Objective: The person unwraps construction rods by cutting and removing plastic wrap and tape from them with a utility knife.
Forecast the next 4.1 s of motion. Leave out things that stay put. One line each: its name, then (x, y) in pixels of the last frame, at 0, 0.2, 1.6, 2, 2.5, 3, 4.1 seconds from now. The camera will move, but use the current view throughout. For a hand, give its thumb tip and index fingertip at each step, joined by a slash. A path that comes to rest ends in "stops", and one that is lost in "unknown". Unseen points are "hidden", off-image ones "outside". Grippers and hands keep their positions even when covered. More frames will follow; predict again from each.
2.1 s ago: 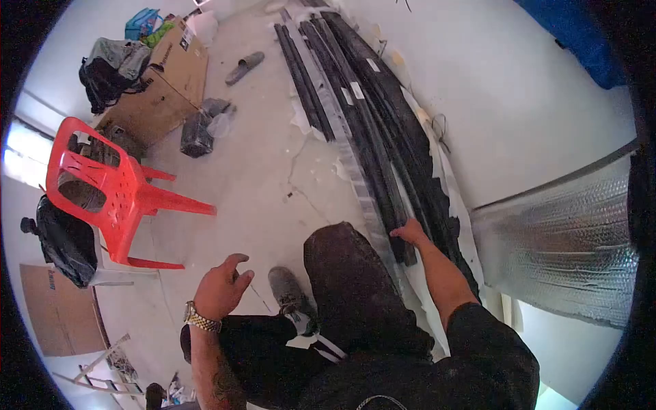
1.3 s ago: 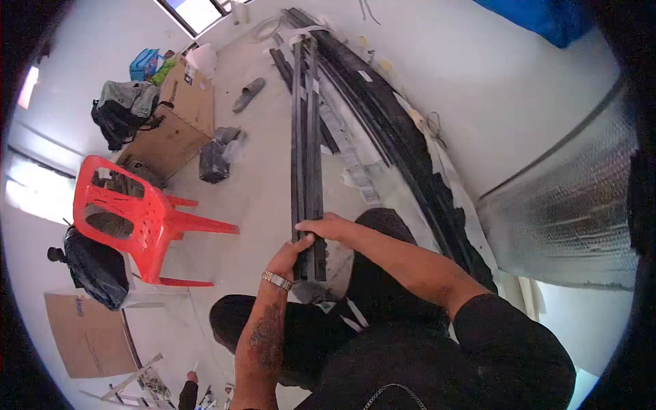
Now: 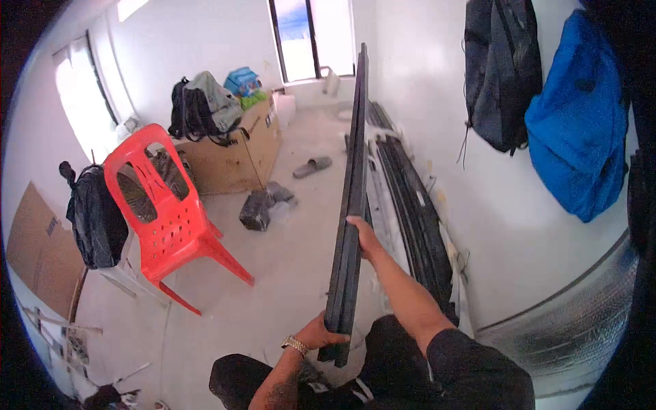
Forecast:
bundle of black rods with white label: (352, 200) (349, 174) (327, 250) (328, 245) (338, 248) (336, 248) (362, 165)
left hand: (348, 338)/(339, 317) (345, 339)/(325, 310) (352, 266)/(327, 244) (352, 259)/(323, 240) (356, 261)/(329, 243) (361, 263)/(330, 243) (359, 288)/(349, 264)
right hand: (349, 220)/(343, 226) (341, 228)/(341, 224) (304, 107)/(304, 89) (323, 108)/(318, 100) (344, 107)/(336, 102) (354, 108)/(345, 104) outside

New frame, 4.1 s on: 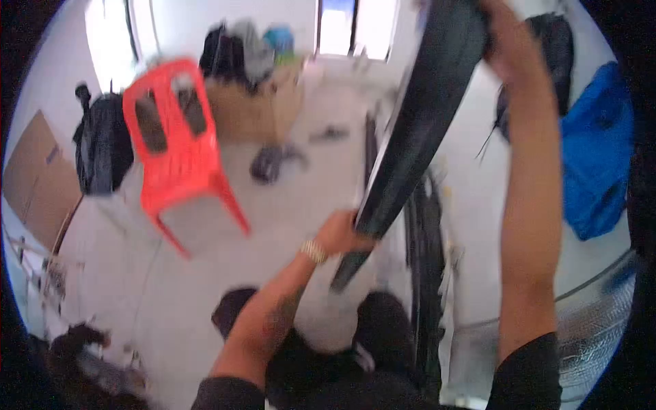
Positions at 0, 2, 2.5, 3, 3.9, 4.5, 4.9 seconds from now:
bundle of black rods with white label: (422, 118) hidden hidden (361, 158) (366, 179) (362, 174) (360, 172)

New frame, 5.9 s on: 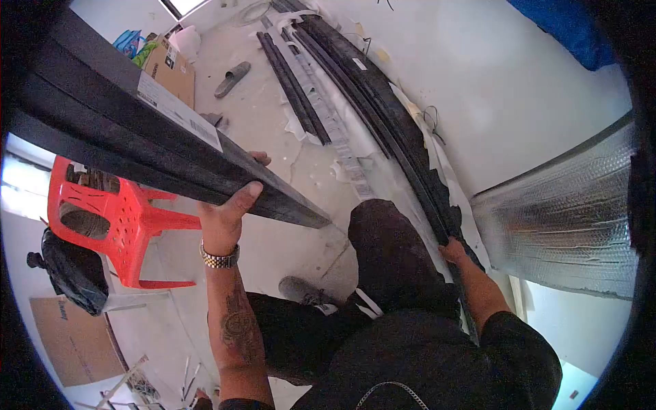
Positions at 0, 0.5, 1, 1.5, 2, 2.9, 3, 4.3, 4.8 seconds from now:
bundle of black rods with white label: (164, 141) (165, 144) (161, 143) (166, 161) (170, 153) (167, 148) (168, 149) (181, 152) (168, 155)
long black rod: (410, 172) (417, 172) (421, 172) (418, 167) (418, 170) (418, 172) (419, 174) (436, 196) (436, 196)
thin black rod: hidden hidden hidden hidden hidden hidden hidden (420, 160) (391, 168)
left hand: (262, 185)/(252, 160) (260, 183)/(251, 160) (258, 184)/(250, 162) (258, 184)/(245, 158) (254, 175)/(239, 148) (257, 178)/(243, 148) (257, 179)/(243, 149) (196, 164)/(200, 152) (179, 169)/(183, 156)
right hand: (439, 247)/(450, 241) (457, 237)/(458, 245) (465, 235)/(459, 250) (459, 235)/(457, 249) (459, 241)/(459, 250) (457, 240)/(457, 251) (454, 253)/(458, 242) (446, 249)/(457, 245) (416, 268)/(418, 261)

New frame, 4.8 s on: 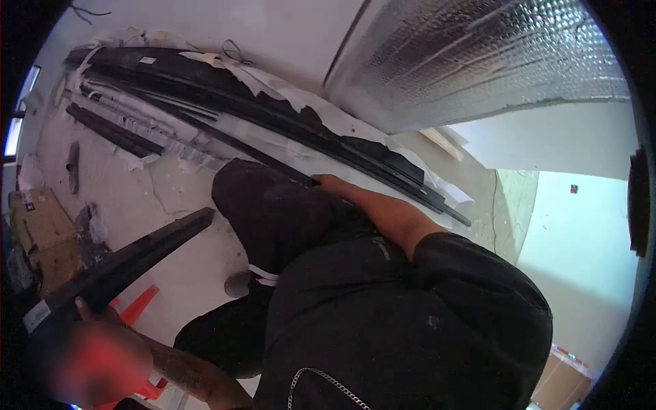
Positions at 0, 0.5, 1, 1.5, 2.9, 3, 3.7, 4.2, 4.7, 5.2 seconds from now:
bundle of black rods with white label: (67, 299) (58, 324) (55, 325) (56, 323) (69, 309) (69, 308) (57, 328) (51, 331) (53, 331) (56, 327)
thin black rod: (210, 131) (170, 133) (170, 133) (170, 133) (170, 133) (170, 133) (170, 133) hidden hidden hidden
black rod: hidden hidden hidden hidden hidden hidden (223, 116) (180, 111) (184, 113) (186, 126)
right hand: (313, 189)/(312, 180) (345, 161)/(355, 131) (338, 158)/(347, 134) (343, 151)/(349, 130) (371, 171)/(378, 159) (371, 186)/(378, 167) (353, 181)/(356, 168) (313, 180)/(320, 171) (319, 178)/(321, 164) (313, 185)/(314, 179)

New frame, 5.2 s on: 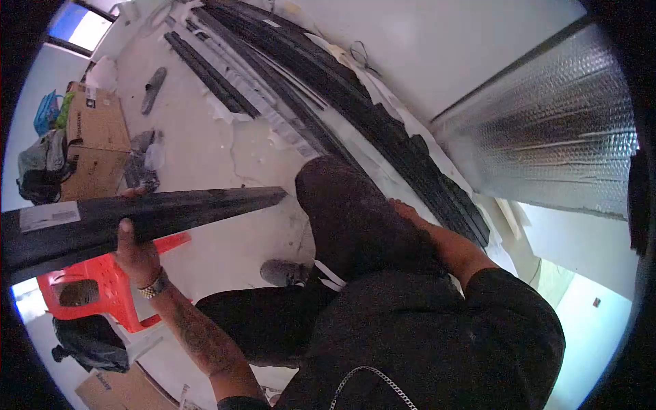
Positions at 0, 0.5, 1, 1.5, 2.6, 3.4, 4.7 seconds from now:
bundle of black rods with white label: (72, 231) (79, 231) (69, 230) (69, 232) (65, 227) (69, 225) (86, 228)
black rod: hidden hidden (338, 116) (325, 101) (328, 97) (306, 105) (336, 127)
right hand: (389, 210)/(391, 204) (423, 195)/(426, 186) (416, 187)/(419, 181) (409, 182)/(416, 170) (417, 180)/(419, 170) (401, 199)/(404, 183) (425, 194)/(429, 195)

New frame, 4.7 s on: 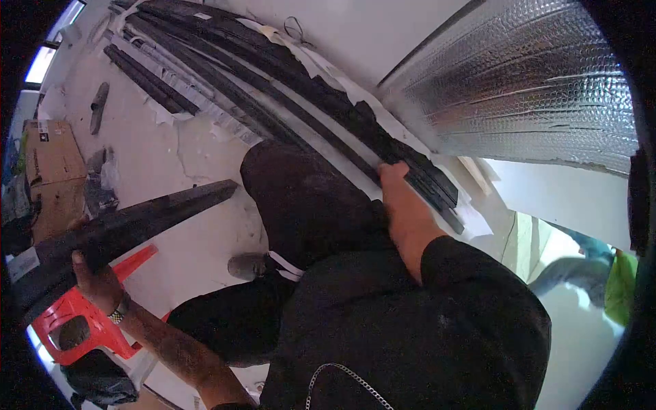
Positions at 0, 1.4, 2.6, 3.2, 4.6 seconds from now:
bundle of black rods with white label: (51, 269) (42, 277) (34, 273) (34, 278) hidden
long black rod: (308, 121) (311, 117) (288, 96) (283, 88) hidden
right hand: (382, 161)/(387, 161) (384, 176)/(389, 174) (370, 173)/(373, 167) (366, 162)/(380, 164) (168, 163)/(154, 107)

